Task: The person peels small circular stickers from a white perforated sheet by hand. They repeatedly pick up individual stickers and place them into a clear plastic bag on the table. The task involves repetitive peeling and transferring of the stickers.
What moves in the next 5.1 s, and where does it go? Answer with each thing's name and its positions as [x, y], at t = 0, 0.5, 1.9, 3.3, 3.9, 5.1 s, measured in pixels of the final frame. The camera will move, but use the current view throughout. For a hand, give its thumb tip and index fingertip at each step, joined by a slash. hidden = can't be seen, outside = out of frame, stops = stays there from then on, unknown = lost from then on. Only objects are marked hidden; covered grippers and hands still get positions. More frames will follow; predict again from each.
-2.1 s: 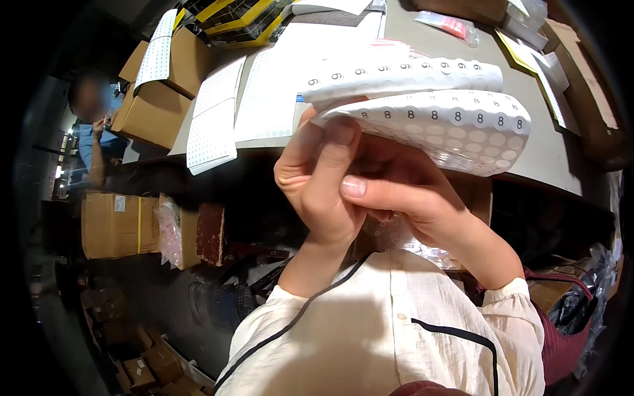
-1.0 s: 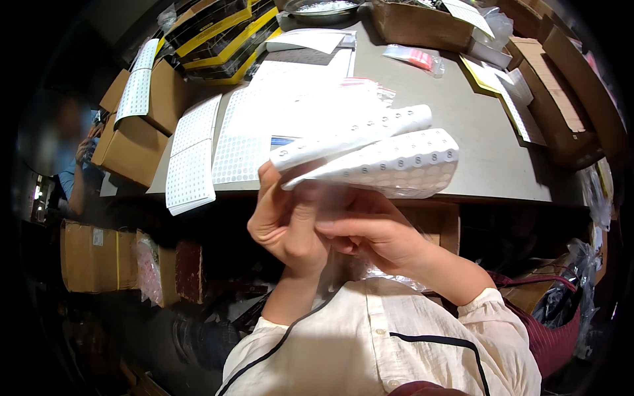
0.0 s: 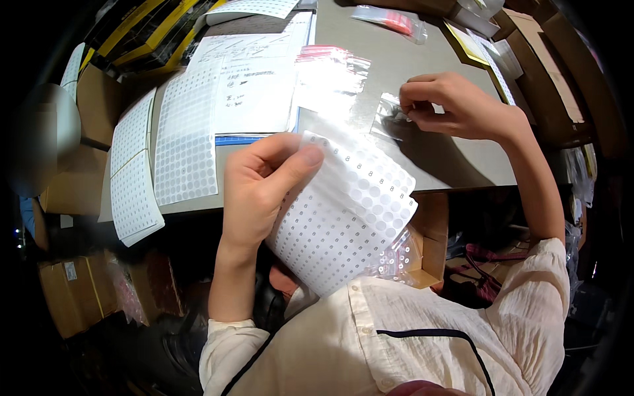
white numbered sticker sheets: [339, 213] [339, 206] [310, 192] [325, 212] [320, 201] [321, 198]
small clear zip bag: [390, 117] [386, 107] [391, 119] hidden hidden [444, 122]
left hand: [313, 154]/[319, 150] [316, 153]/[319, 148] [241, 161]/[244, 148] [296, 186]/[295, 174] [298, 175]/[297, 164] [289, 161]/[287, 154]
right hand: [419, 116]/[415, 107] [405, 111]/[415, 99] [399, 115]/[407, 97] [379, 160]/[380, 138] [378, 137]/[370, 126] [425, 105]/[429, 110]

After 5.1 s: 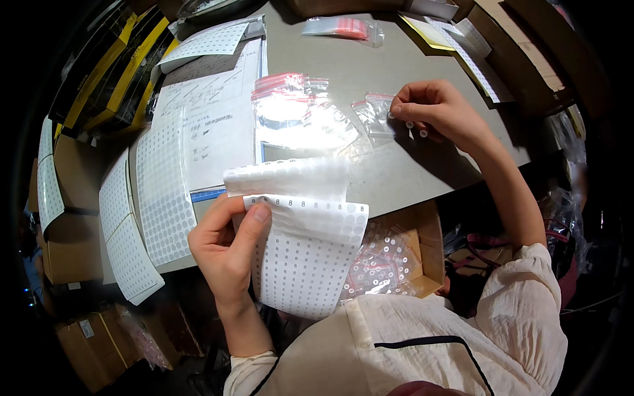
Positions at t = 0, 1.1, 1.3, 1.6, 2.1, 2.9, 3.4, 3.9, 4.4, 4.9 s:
small clear zip bag: [416, 127] [386, 102] [393, 99] [404, 95] [422, 89] stops
small clear zip bag: [376, 114] [336, 126] [353, 118] [362, 109] [350, 105] [353, 95] [353, 95] [354, 89] [344, 90] [345, 92]
right hand: [393, 113]/[399, 117] [387, 101]/[392, 87] [368, 101]/[369, 87] [383, 93]/[385, 76] [344, 107]/[332, 92] [347, 197]/[337, 180] [354, 217]/[341, 203] [370, 90]/[369, 80] [366, 123]/[349, 110] [359, 115]/[357, 101]

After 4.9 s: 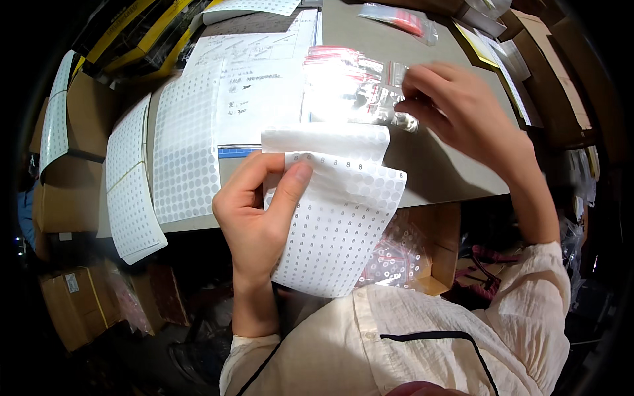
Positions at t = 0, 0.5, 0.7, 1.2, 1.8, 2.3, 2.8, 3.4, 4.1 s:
white numbered sticker sheets: [332, 210] [336, 209] [336, 208] [334, 207] [315, 192] [288, 182] [329, 209] [367, 224] [353, 215]
small clear zip bag: [468, 95] [468, 95] [468, 95] [475, 99] [412, 224] hidden hidden hidden hidden
small clear zip bag: [398, 79] [411, 80] [411, 80] [411, 80] [401, 197] hidden hidden hidden hidden
small clear zip bag: [396, 115] [396, 115] [396, 115] [396, 115] [395, 223] hidden hidden hidden hidden
small clear zip bag: hidden hidden hidden hidden hidden hidden hidden [470, 111] [448, 118]
left hand: [304, 170]/[299, 167] [299, 166]/[294, 164] [298, 165]/[295, 166] [290, 168]/[286, 165] [221, 186]/[224, 166] [212, 182]/[213, 159] [276, 175]/[273, 161] [339, 199]/[351, 187] [325, 176]/[323, 171]
right hand: [411, 104]/[413, 91] [424, 181]/[421, 169] [472, 85]/[470, 87] [459, 90]/[468, 84] [441, 250]/[420, 231] [364, 149]/[355, 139] [363, 144]/[331, 104] [406, 161]/[397, 146] [448, 110]/[447, 113]

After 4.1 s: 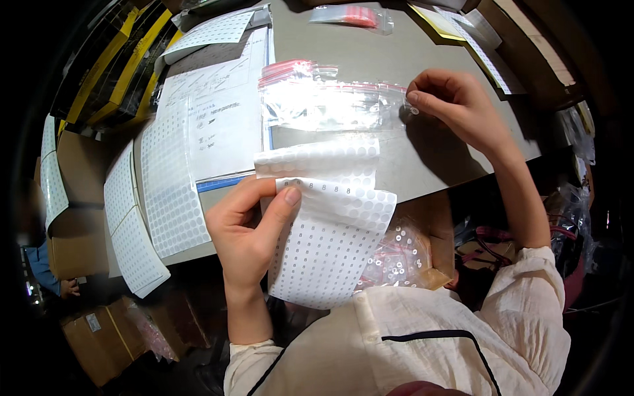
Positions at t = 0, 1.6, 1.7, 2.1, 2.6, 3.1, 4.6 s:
white numbered sticker sheets: [327, 226] [311, 225] [310, 225] [319, 221] [327, 221] [320, 218] [332, 236]
small clear zip bag: [408, 107] [454, 103] [454, 103] [454, 103] [454, 99] [449, 99] hidden
small clear zip bag: [388, 105] [388, 105] [388, 105] [388, 105] [388, 105] [390, 54] hidden
left hand: [292, 194]/[290, 188] [289, 194]/[284, 192] [289, 194]/[284, 191] [286, 192]/[281, 191] [287, 191]/[283, 190] [286, 191]/[282, 185] [298, 211]/[299, 198]
right hand: [409, 98]/[411, 101] [351, 184]/[345, 169] [352, 182]/[345, 168] [391, 170]/[383, 154] [465, 108]/[468, 99] [396, 50]/[395, 41] [365, 172]/[357, 148]

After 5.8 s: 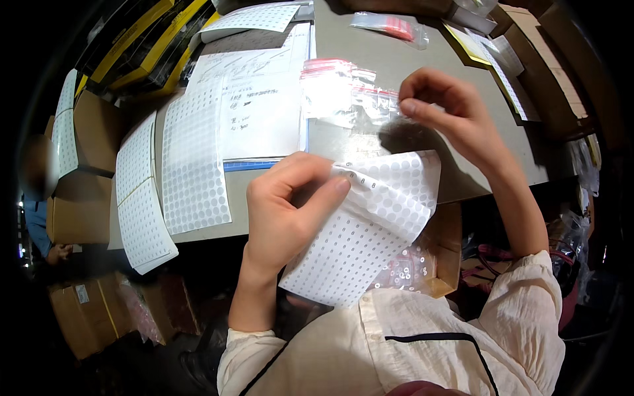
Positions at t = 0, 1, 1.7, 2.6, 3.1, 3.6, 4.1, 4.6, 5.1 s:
white numbered sticker sheets: [362, 226] [367, 220] [349, 230] [364, 222] [364, 220] [365, 221] [363, 220] [373, 225] [371, 220]
small clear zip bag: [398, 109] [407, 108] [432, 94] [427, 88] [422, 92] [434, 82] [434, 82] [443, 123] [458, 189]
small clear zip bag: hidden hidden [400, 102] [400, 102] [400, 102] [363, 46] [366, 49] hidden hidden
left hand: [339, 186]/[339, 179] [337, 186]/[338, 178] [339, 182]/[336, 175] [339, 184]/[336, 181] [338, 183]/[335, 181] [338, 184]/[333, 181] [339, 184]/[332, 180] [298, 195]/[300, 182] [315, 168]/[314, 154]
right hand: [402, 115]/[405, 111] [417, 100]/[420, 93] [380, 182]/[378, 163] [441, 92]/[442, 90] [429, 89]/[430, 78] [384, 54]/[378, 48] [387, 44]/[385, 31] [458, 121]/[431, 97] [483, 205]/[465, 195]

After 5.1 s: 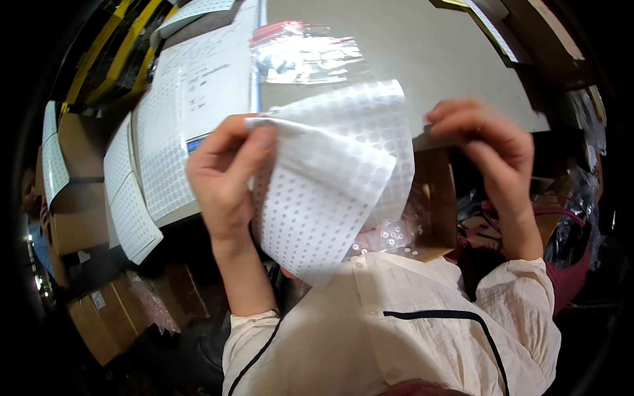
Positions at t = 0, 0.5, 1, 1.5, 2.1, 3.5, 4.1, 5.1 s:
white numbered sticker sheets: [332, 178] [305, 208] [302, 203] [320, 183] [319, 186] [329, 180] stops
small clear zip bag: hidden hidden [314, 54] [346, 56] [329, 54] [380, 37] [392, 39] [398, 35]
left hand: [261, 131]/[260, 118] [283, 137]/[291, 128] [274, 135]/[292, 135] [283, 127]/[289, 129] [291, 139]/[291, 131] [287, 145]/[287, 137] stops
right hand: [467, 151]/[439, 139] [311, 121]/[293, 106] [320, 142]/[289, 121] [365, 49]/[367, 41] [338, 52]/[340, 37] [393, 43]/outside [399, 18]/outside [387, 22]/outside

